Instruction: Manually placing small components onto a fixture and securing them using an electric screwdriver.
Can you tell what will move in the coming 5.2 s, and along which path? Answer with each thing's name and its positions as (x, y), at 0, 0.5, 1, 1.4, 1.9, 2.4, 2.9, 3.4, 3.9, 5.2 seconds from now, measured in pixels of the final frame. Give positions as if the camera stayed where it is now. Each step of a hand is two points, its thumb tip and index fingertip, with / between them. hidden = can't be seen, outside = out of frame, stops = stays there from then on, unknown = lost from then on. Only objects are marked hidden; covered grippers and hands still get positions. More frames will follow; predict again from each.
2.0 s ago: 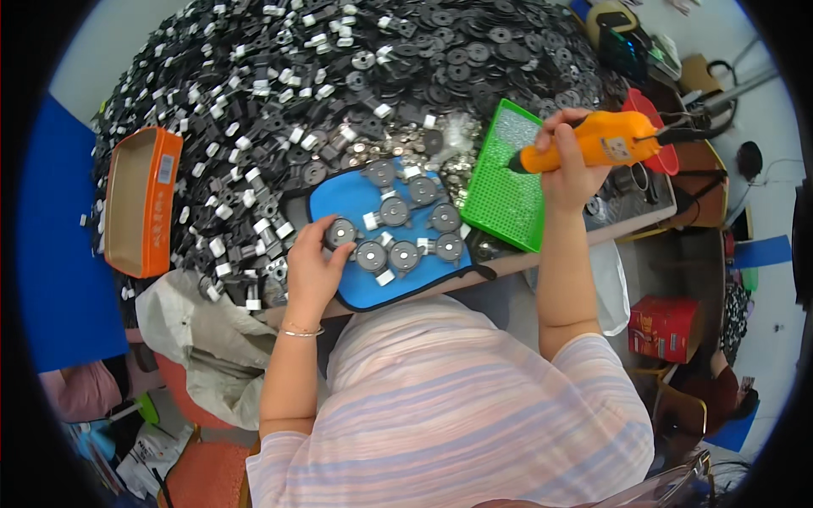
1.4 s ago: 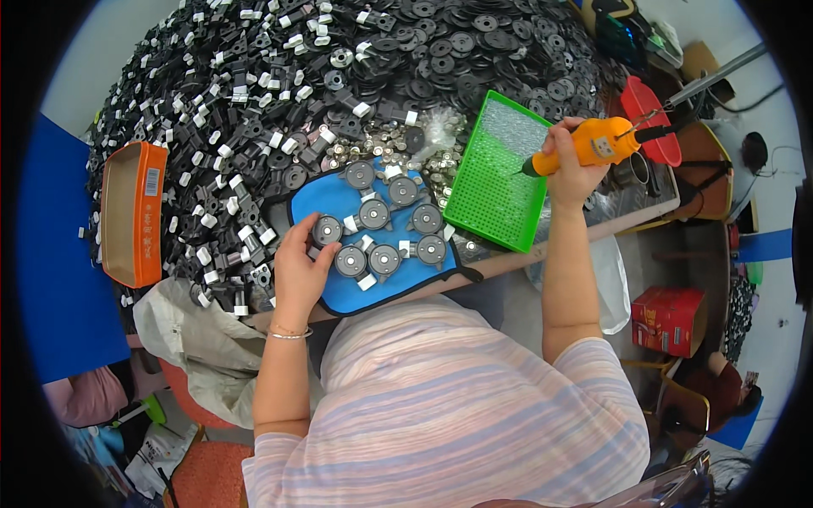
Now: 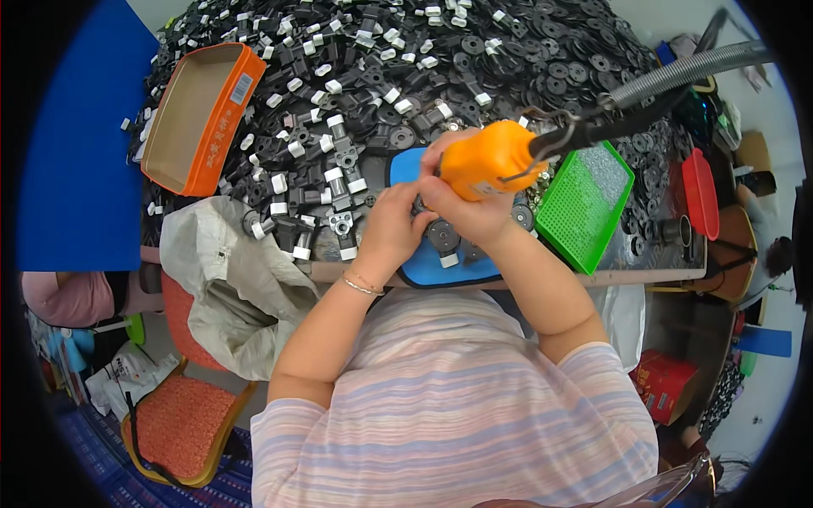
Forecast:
orange electric screwdriver: (489, 160) (622, 147) (674, 277) (694, 220) stops
bunch of black disc assemblies: (443, 237) (443, 237) (460, 215) (450, 221) (300, 177) (172, 147) (172, 147) (172, 147) hidden hidden
bunch of black disc assemblies: (513, 189) (513, 189) (513, 189) (513, 189) (481, 192) (476, 204) (494, 215) (419, 141) (162, 123) (176, 123)
black round disc assembly: (516, 246) (516, 246) (516, 246) (516, 246) (518, 248) (520, 250) (522, 251) (503, 243) (469, 218) hidden
left hand: (432, 216)/(425, 187) (431, 216)/(422, 183) (470, 255)/(476, 199) (452, 240)/(457, 210) (214, 90)/(190, 83) (451, 191)/(495, 169) (477, 238)/(487, 192) (415, 161)/(409, 126) (227, 132)/(203, 122) (316, 190)/(302, 145)
right hand: (418, 183)/(433, 153) (599, 161)/(582, 114) (654, 286)/(661, 247) (582, 283)/(617, 278) (489, 234)/(489, 194) (486, 228)/(486, 211) (520, 255)/(521, 207) (509, 263)/(503, 229) (473, 245)/(457, 200) (345, 192)/(311, 138)

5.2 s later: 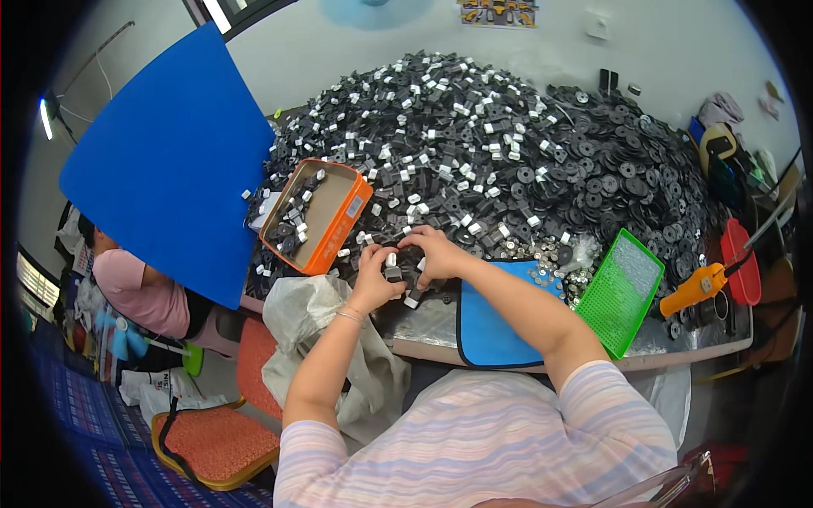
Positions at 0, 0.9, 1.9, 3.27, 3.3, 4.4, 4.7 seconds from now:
black bracket with white tip: hidden hidden hidden (456, 307) (457, 305) (449, 307) (438, 305)
left hand: (403, 286)/(395, 251) (471, 344)/(474, 283) (468, 355)/(469, 336) (447, 311)/(449, 304) (447, 312)/(449, 306) (439, 318)/(443, 314) (484, 337)/(484, 321)
right hand: (425, 291)/(402, 246) (545, 333)/(546, 286) (493, 308)/(492, 286) (527, 287)/(534, 274) (524, 299)/(531, 284) (521, 334)/(521, 312) (530, 348)/(537, 321)

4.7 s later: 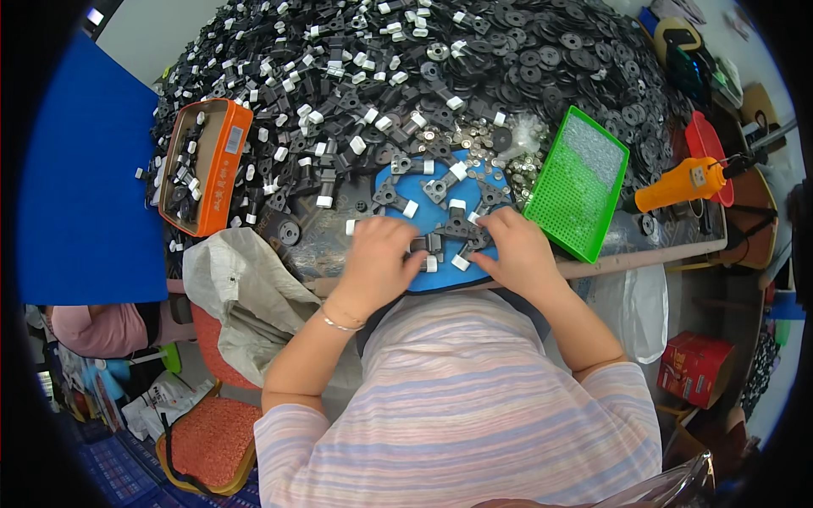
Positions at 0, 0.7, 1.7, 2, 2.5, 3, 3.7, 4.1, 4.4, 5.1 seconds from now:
black bracket with white tip: (427, 243) (420, 224) (428, 238) (438, 245) (432, 242) stops
left hand: (418, 256)/(414, 237) (418, 236)/(425, 210) (413, 233)/(415, 217) (426, 243)/(430, 223) (451, 227)/(447, 192) (426, 199)/(416, 175) (435, 175)/(432, 156) stops
right hand: (479, 259)/(480, 225) (485, 268)/(491, 235) (501, 238)/(505, 220) (509, 262)/(512, 241) (521, 202)/(520, 192) (488, 179)/(490, 175) (445, 159)/(446, 151) (451, 166)/(444, 152) stops

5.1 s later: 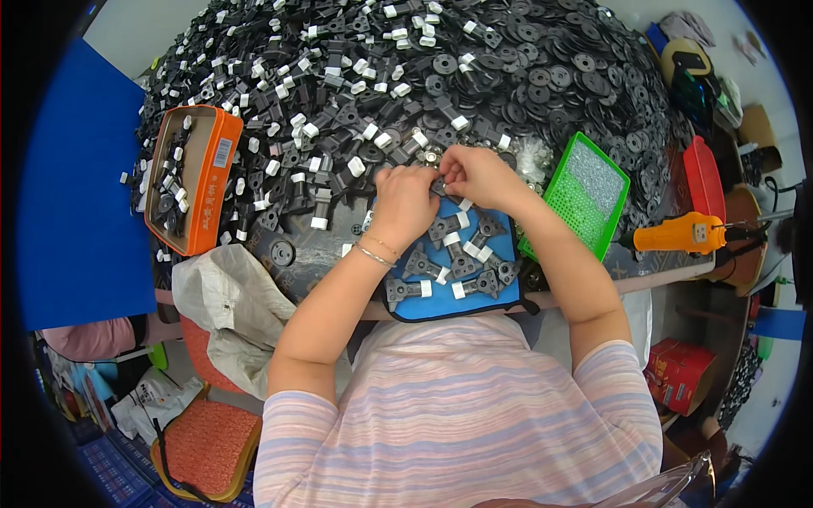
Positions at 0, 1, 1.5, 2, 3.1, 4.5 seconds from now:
left hand: (433, 198)/(436, 177) (412, 210)/(406, 181) (395, 225)/(386, 198) (395, 233)/(387, 208) (385, 237)/(375, 212) (382, 236)/(372, 218)
right hand: (450, 189)/(445, 173) (443, 223)/(443, 206) (450, 225)/(447, 215) (449, 226)/(447, 213) (409, 194)/(411, 180) (399, 221)/(400, 204)

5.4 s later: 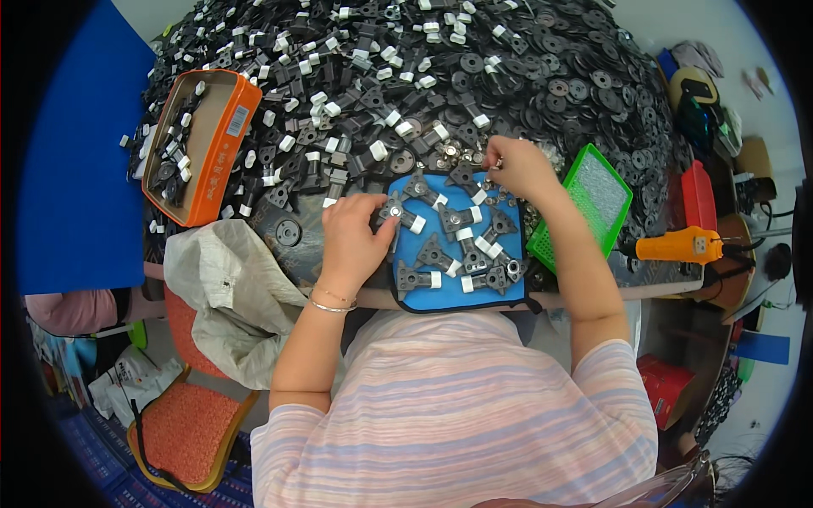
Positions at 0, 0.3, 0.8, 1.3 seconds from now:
right hand: (493, 171)/(495, 161) (486, 169)/(491, 163) (467, 171)/(476, 164) (464, 179)/(473, 166)

